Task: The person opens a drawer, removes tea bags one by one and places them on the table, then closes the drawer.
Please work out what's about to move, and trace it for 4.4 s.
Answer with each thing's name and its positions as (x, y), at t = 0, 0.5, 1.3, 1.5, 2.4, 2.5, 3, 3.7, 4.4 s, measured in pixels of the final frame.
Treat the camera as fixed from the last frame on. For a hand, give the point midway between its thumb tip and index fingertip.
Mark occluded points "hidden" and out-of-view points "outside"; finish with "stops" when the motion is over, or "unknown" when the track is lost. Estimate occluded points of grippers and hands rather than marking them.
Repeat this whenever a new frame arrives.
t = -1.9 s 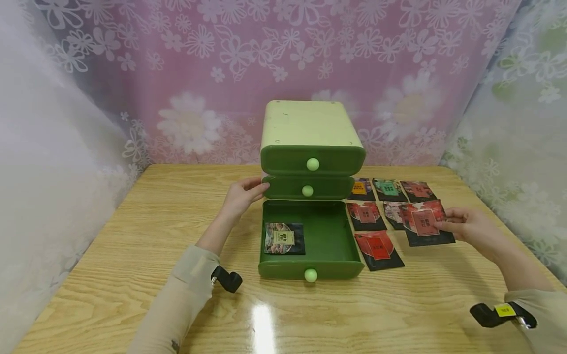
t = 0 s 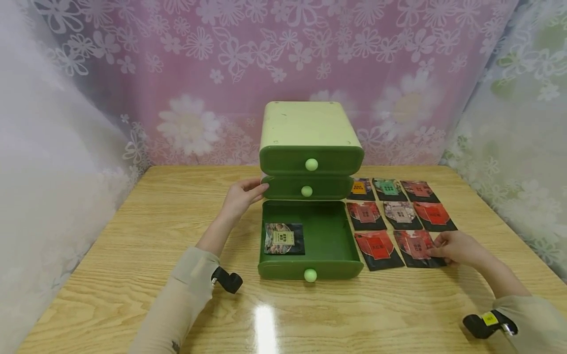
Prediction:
right hand: (435, 253) (438, 253) (411, 228) (393, 221) (316, 223) (307, 225) (289, 229) (290, 235) (288, 235)

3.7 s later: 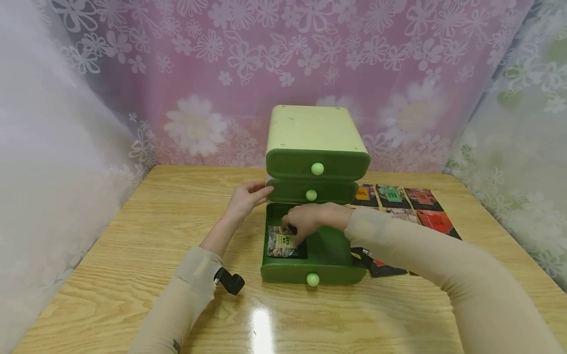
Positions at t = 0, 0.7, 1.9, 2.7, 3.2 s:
black tea bag with pale yellow-green label: (287, 242) (287, 243) (305, 222) (363, 217) (433, 217)
right hand: (294, 238) (291, 238) (319, 222) (377, 216) (441, 218)

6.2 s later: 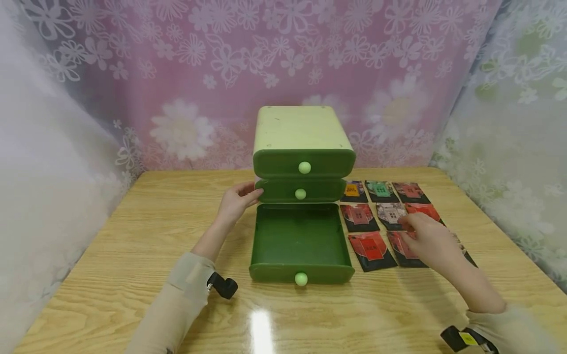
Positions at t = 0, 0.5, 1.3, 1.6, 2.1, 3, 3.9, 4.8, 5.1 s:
green drawer with round knob: (300, 247) (300, 247) (300, 246) (300, 246) (303, 242) (303, 236) (302, 230) (300, 224) (300, 222)
right hand: (404, 229) (350, 246) (307, 282) (306, 279) (310, 269) (309, 255) (308, 244) (306, 234) (307, 231)

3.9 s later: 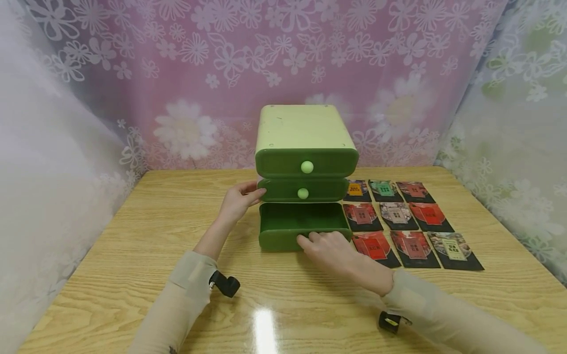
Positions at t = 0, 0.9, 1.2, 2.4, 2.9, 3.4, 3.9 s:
green drawer with round knob: (305, 229) (303, 223) (303, 222) (302, 218) (302, 217) stops
right hand: (310, 244) (309, 233) (309, 231) (308, 225) (306, 224) (306, 222) (306, 218)

